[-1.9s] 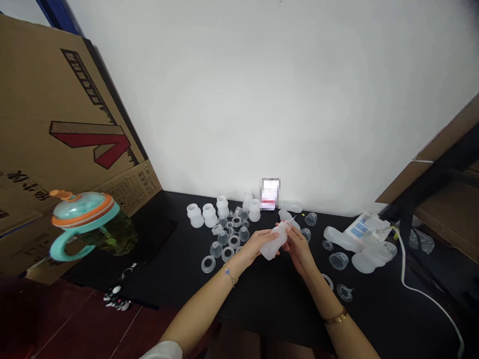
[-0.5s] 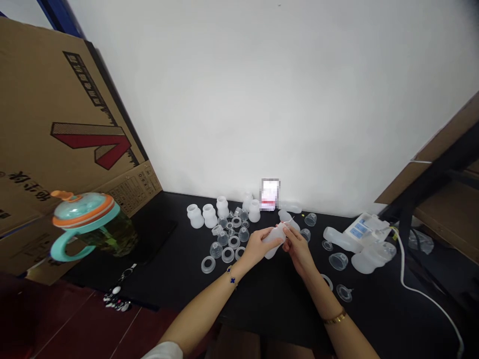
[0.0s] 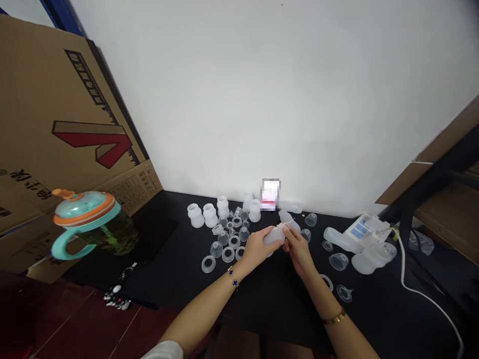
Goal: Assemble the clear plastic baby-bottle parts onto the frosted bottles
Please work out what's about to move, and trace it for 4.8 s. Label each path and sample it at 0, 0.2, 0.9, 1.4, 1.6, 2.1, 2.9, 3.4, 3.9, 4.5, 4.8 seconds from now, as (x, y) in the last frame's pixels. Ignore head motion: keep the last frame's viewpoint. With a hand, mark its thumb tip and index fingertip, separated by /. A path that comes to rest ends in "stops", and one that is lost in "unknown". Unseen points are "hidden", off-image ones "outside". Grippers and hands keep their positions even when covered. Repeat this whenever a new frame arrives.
frosted baby bottle with nipple collar: (275, 237) (275, 237) (277, 236) (277, 237) (276, 236) (272, 235) (267, 234) stops
left hand: (282, 241)/(281, 230) (281, 242)/(278, 228) (278, 243)/(277, 226) (278, 243)/(277, 226) (279, 243)/(275, 225) (274, 227)/(278, 228) (264, 222)/(272, 227) stops
right hand: (284, 228)/(280, 224) (283, 228)/(280, 225) (282, 229)/(281, 227) (283, 228)/(281, 227) (284, 228)/(283, 225) (281, 229)/(280, 220) (273, 238)/(273, 220) (273, 237)/(273, 221) (297, 225)/(297, 222) (309, 231)/(304, 224) (306, 232)/(300, 225)

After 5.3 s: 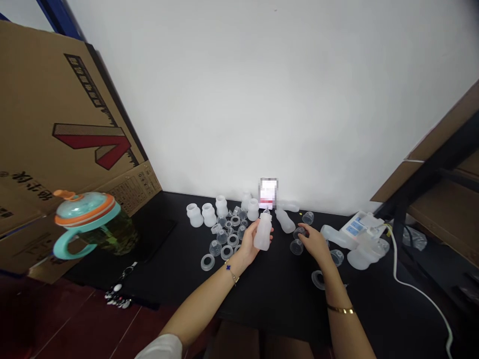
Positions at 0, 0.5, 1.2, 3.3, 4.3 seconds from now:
clear plastic bottle cap: (299, 233) (297, 231) (285, 225) (286, 228) (290, 225)
right hand: (301, 233)/(297, 224) (297, 228)/(299, 220) (290, 222)/(291, 219) (291, 222)/(282, 221) (297, 219)/(291, 220)

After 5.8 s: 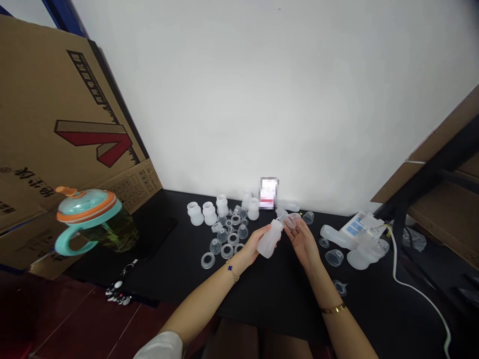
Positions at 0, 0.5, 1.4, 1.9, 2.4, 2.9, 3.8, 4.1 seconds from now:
right hand: (297, 220)/(297, 217) (296, 220)/(297, 213) (290, 223)/(290, 212) (289, 224)/(288, 213) (289, 224)/(289, 213) (288, 224)/(288, 214) stops

